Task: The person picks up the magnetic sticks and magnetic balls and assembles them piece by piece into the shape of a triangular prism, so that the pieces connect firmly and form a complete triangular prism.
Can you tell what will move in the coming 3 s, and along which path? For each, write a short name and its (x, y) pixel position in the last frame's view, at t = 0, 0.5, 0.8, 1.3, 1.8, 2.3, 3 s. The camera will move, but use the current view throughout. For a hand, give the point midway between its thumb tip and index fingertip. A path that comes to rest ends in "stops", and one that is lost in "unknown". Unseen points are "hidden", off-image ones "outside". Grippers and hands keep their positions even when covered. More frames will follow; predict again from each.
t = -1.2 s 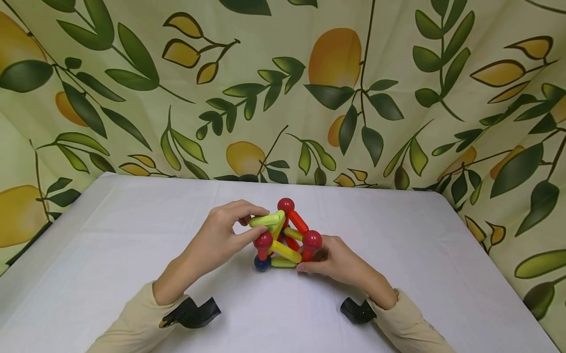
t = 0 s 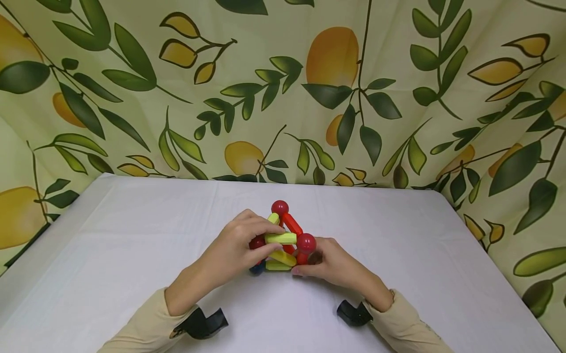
magnetic stick-and-ball prism structure: (282, 246) (282, 248) (282, 249) (281, 244) (282, 240) stops
left hand: (286, 244) (286, 249) (284, 249) (265, 252) (266, 244) (271, 238) (255, 213)
right hand: (293, 267) (294, 268) (293, 267) (295, 268) (296, 265) (299, 257) (326, 224)

